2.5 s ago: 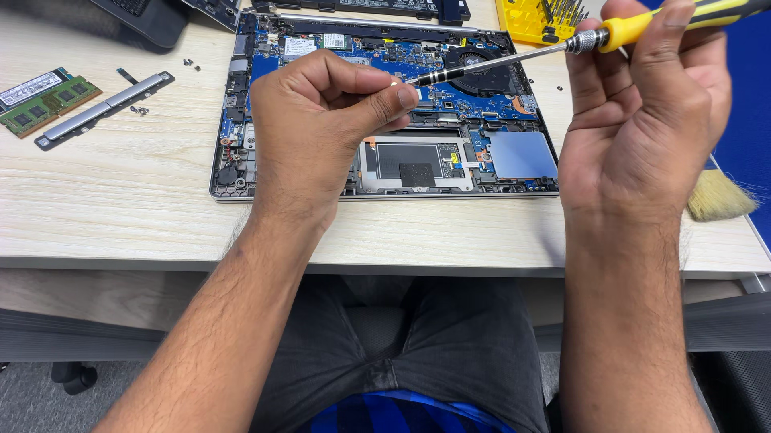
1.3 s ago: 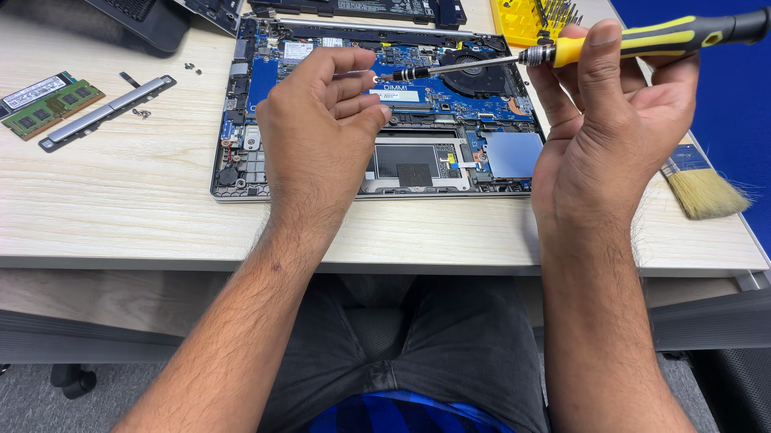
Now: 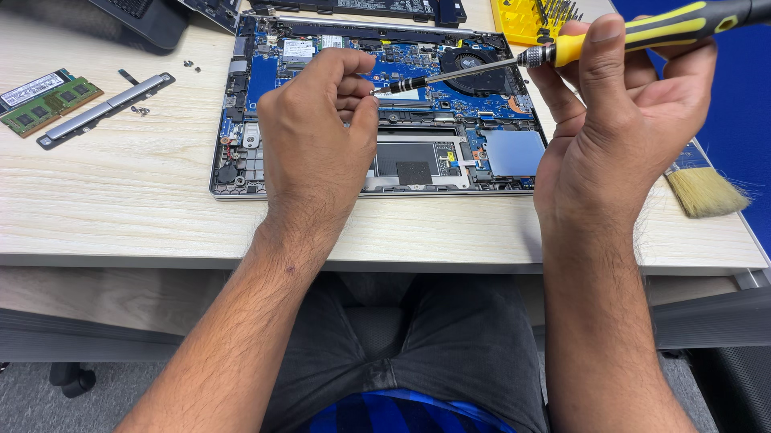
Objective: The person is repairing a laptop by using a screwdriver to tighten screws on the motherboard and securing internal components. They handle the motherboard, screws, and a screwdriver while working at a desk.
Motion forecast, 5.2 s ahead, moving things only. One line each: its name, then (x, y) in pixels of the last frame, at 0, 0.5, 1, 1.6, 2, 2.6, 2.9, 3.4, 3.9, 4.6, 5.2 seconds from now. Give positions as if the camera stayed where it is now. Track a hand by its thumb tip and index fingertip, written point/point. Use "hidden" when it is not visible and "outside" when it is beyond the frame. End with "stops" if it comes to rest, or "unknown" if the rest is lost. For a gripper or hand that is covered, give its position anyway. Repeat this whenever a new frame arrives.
yellow and black screwdriver: (561, 51) (563, 50) (579, 27) (543, 36) (549, 32) (521, 31) (528, 36) (542, 38) (528, 49) (526, 51) (526, 44)
tiny screw: (372, 93) (376, 95) (451, 174) (468, 187) (471, 185) hidden hidden hidden hidden hidden hidden
left hand: (366, 89)/(367, 61) (370, 93)/(369, 65) (436, 104)/(432, 97) (500, 130)/(496, 118) (499, 125)/(494, 115) (486, 129)/(488, 127) (496, 133)/(502, 114) (490, 132)/(508, 132) (500, 135)/(505, 120) (496, 133)/(503, 117) (493, 133)/(498, 116)
right hand: (604, 41)/(628, 36) (614, 35)/(635, 30) outside/(627, 12) outside outside outside outside outside outside outside outside

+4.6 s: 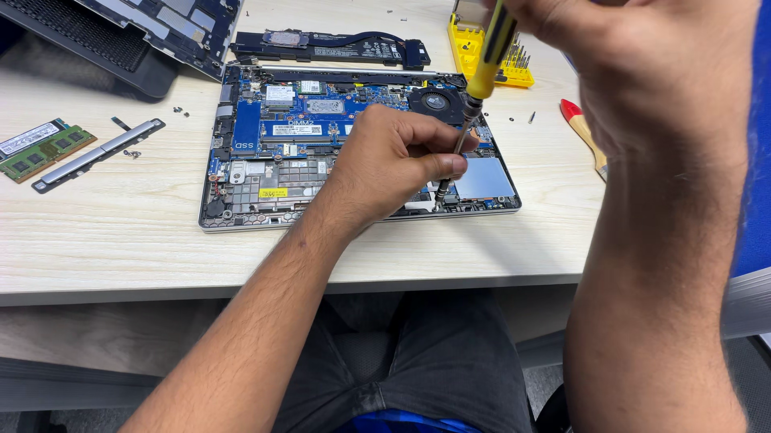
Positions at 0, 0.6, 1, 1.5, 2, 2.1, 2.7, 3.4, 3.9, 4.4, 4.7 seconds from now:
yellow and black screwdriver: (477, 95) (475, 90) (481, 93) (494, 94) (484, 92) (484, 94) (465, 35) (443, 25) (448, 28) (482, 29) (492, 42)
left hand: (464, 160)/(470, 146) (462, 160)/(466, 145) (466, 164)/(468, 149) (457, 159)/(471, 149) (452, 156)/(465, 142) (453, 156)/(466, 142) (71, 141)/(80, 126) (132, 151)/(131, 144) (132, 149)/(124, 150) (192, 95)/(194, 90) (285, 107)/(289, 98)
right hand: outside outside outside (542, 2)/(552, 12) outside/(553, 7) outside/(547, 6) outside/(500, 3) outside/(454, 6) outside/(454, 8) outside (512, 19)/(517, 9)

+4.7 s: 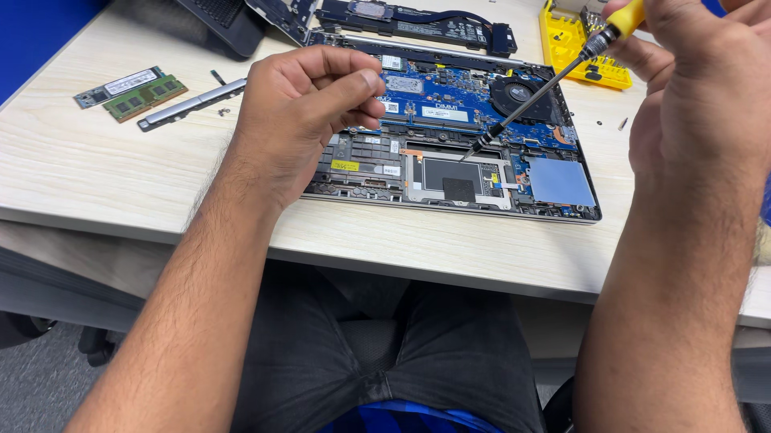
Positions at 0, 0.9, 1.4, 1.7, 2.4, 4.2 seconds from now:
yellow and black screwdriver: (614, 30) (666, 18) (655, 11) (652, 13) (646, 10) (446, 3)
tiny screw: hidden (452, 94) (441, 96) (437, 95) (433, 94) hidden
left hand: (372, 79)/(376, 70) (450, 100)/(447, 75) (439, 101)/(437, 75) (437, 99)/(432, 75) (431, 100)/(427, 76) (412, 110)/(412, 101)
right hand: (647, 5)/outside (709, 3)/outside outside outside outside outside

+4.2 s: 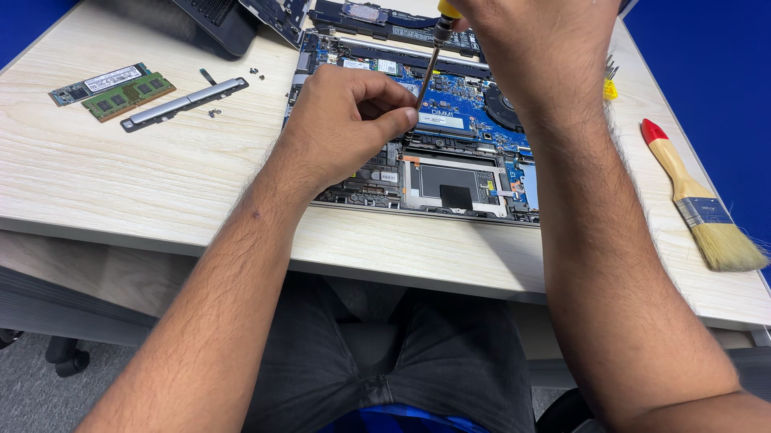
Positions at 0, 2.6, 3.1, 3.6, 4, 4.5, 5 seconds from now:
yellow and black screwdriver: (447, 14) (441, 9) (429, 75) (436, 84) (443, 69) (457, 53) (545, 12)
left hand: (411, 117)/(411, 109) (419, 120)/(420, 104) (410, 164)/(408, 142) (415, 152)/(412, 147) (413, 144)/(414, 136) (436, 133)/(428, 120) (393, 125)/(391, 99)

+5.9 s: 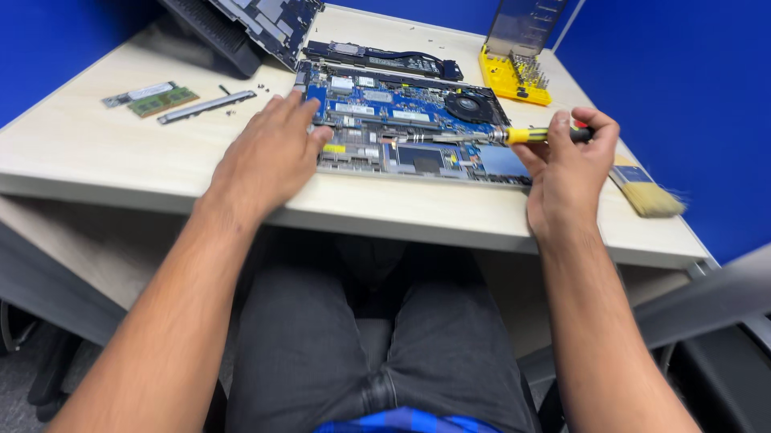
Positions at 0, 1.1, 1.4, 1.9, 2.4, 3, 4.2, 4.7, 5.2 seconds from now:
yellow and black screwdriver: (511, 136) (447, 109) (445, 109) (444, 126) (437, 138) (446, 133) (505, 126) (566, 150) (538, 176)
left hand: (323, 126)/(309, 99) (362, 123)/(361, 118) (359, 130)/(359, 122) (353, 153)/(352, 147) (350, 160)/(348, 154) (352, 155)/(352, 152) (349, 160)/(351, 154) stops
right hand: (564, 113)/(575, 114) (485, 90)/(505, 78) (476, 95)/(514, 78) (477, 112)/(511, 94) (471, 123)/(505, 110) (470, 115)/(454, 130) (532, 113)/(510, 129) (559, 115)/(556, 129) (521, 168)/(542, 168)

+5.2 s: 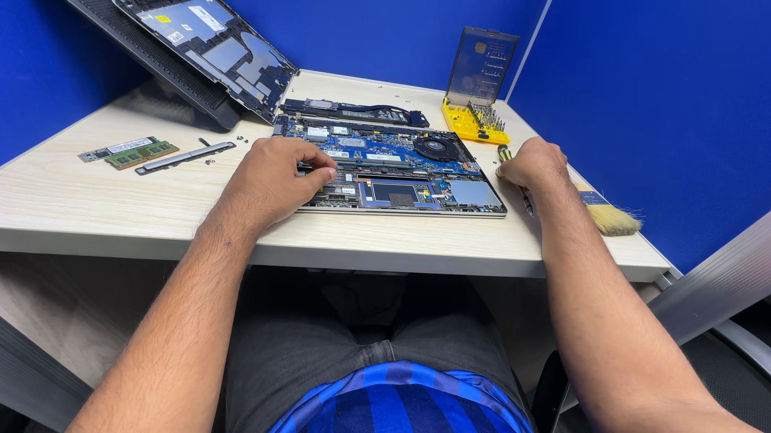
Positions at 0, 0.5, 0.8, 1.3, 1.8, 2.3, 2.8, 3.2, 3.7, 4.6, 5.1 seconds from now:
long silver button bar: (186, 158) (186, 158) (187, 156) (190, 153) (199, 153) (196, 152) (198, 135) (282, 124) (375, 133) (399, 170) (400, 173)
left hand: (332, 175)/(331, 169) (331, 171)/(330, 165) (252, 144)/(247, 136) (184, 160)/(168, 149) (200, 163)/(186, 155) (195, 160)/(182, 159) (199, 142)/(189, 142) (273, 127)/(269, 130) (368, 128)/(367, 139) (362, 171)/(361, 161) (365, 178)/(364, 168)
right hand: (501, 172)/(521, 171) (496, 173)/(518, 178) (500, 167)/(523, 172) (506, 152)/(526, 145) (506, 149)/(519, 146) (505, 149)/(517, 147) (504, 150)/(515, 147) (442, 135)/(453, 125) (414, 119)/(406, 125) (436, 175)/(430, 162) (438, 181)/(431, 167)

